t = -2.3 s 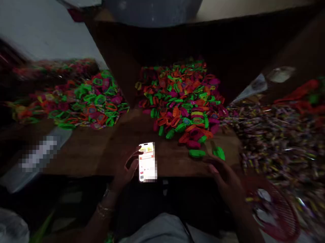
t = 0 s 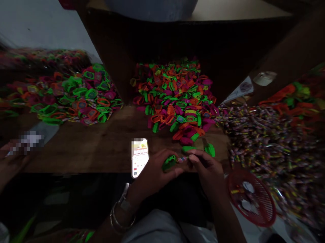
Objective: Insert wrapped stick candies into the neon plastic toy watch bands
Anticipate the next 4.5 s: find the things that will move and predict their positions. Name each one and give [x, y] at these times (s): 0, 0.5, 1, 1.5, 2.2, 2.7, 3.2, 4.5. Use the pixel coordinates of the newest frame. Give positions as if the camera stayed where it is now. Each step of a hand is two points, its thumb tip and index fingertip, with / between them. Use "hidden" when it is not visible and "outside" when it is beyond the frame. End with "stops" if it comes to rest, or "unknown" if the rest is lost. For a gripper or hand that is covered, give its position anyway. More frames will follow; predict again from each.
green toy watch: [170, 162] [149, 157] hidden hidden hidden hidden hidden hidden
wrapped stick candy: [184, 159] [164, 147] hidden hidden hidden hidden hidden hidden
left hand: [177, 167]/[179, 160] [152, 144]/[157, 146] unknown
right hand: [189, 155]/[186, 154] [184, 159]/[182, 154] [189, 165]/[185, 161] [181, 167]/[178, 162] [143, 156]/[146, 141] [147, 166]/[149, 151] [136, 182]/[130, 169] [148, 182]/[141, 168]

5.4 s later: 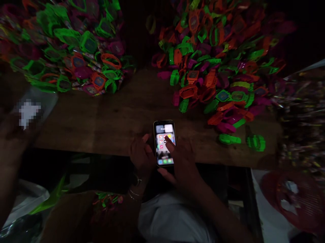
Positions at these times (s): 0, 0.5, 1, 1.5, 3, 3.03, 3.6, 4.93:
wrapped stick candy: hidden hidden hidden hidden [294, 119] [290, 124] [271, 160] hidden
left hand: [147, 145]/[148, 135] [147, 145]/[148, 135] [147, 145]/[148, 135] [178, 140]/[180, 134] [245, 168]/[233, 146] [245, 167]/[234, 146] [242, 162]/[247, 151] [222, 145]/[211, 144]
right hand: [160, 167]/[164, 143] [161, 161]/[166, 141] [157, 163]/[164, 139] [246, 153]/[265, 139] [289, 122]/[283, 122] [287, 127]/[276, 125] [280, 169]/[258, 155] [237, 143]/[236, 124]

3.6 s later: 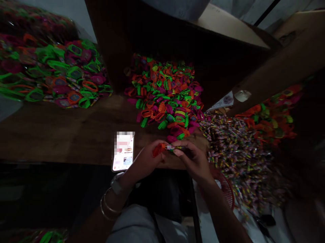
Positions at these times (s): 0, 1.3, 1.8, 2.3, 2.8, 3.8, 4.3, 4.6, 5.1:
pink toy watch: hidden hidden hidden hidden [148, 130] [159, 149] [145, 162] hidden hidden
wrapped stick candy: hidden hidden hidden hidden hidden [171, 149] [161, 163] hidden hidden
left hand: [166, 154]/[170, 147] [155, 143]/[155, 147] [116, 101]/[119, 102] unknown
right hand: [174, 150]/[171, 147] [168, 144]/[165, 131] [180, 160]/[177, 152] [213, 155]/[208, 151] [202, 127]/[202, 131] [173, 149]/[170, 148] [164, 164]/[162, 153] [167, 161]/[167, 147] [140, 160]/[140, 150]

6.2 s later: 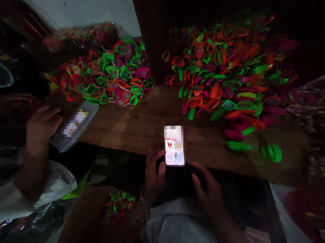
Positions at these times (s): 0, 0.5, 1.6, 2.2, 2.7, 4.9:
left hand: [163, 164]/[163, 153] [163, 163]/[163, 152] [142, 163]/[140, 154] [160, 171]/[162, 169] [160, 171]/[163, 167] [222, 123]/[220, 115]
right hand: [193, 175]/[190, 165] [191, 177]/[188, 166] [170, 180]/[162, 166] [163, 162]/[155, 154] [162, 163]/[155, 153] unknown

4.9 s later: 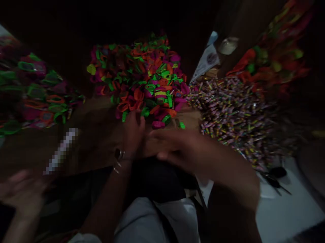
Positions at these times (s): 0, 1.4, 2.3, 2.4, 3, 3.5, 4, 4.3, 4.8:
green toy watch: hidden [129, 135] [125, 135] [129, 136] [126, 135] [128, 134] [123, 135] [122, 130] [122, 129]
wrapped stick candy: hidden hidden [134, 129] [138, 129] [137, 128] [138, 128] [132, 128] [133, 124] [130, 123]
left hand: [143, 119]/[142, 113] [138, 132]/[137, 134] [131, 136]/[133, 132] [133, 137]/[136, 131] [134, 138]/[136, 131] [133, 136]/[134, 131] [128, 136]/[130, 132] [126, 129]/[130, 129] [126, 129]/[129, 127]

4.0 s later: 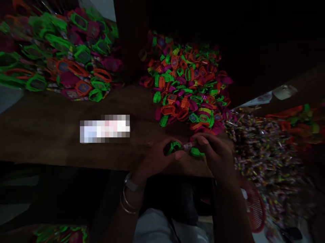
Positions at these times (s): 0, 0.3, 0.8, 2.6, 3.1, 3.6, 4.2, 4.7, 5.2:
smartphone: [105, 129] [105, 129] [105, 129] hidden outside outside outside hidden hidden
green toy watch: [173, 147] [171, 141] [172, 140] hidden hidden hidden hidden hidden hidden
wrapped stick candy: [188, 145] [186, 139] [187, 138] hidden hidden hidden hidden hidden hidden
pink toy watch: hidden hidden hidden hidden hidden hidden [188, 143] [209, 161] [216, 177]
wrapped stick candy: hidden hidden hidden hidden hidden hidden hidden [249, 155] [232, 176]
left hand: [185, 153]/[182, 147] [181, 143]/[180, 142] [182, 143]/[181, 140] unknown

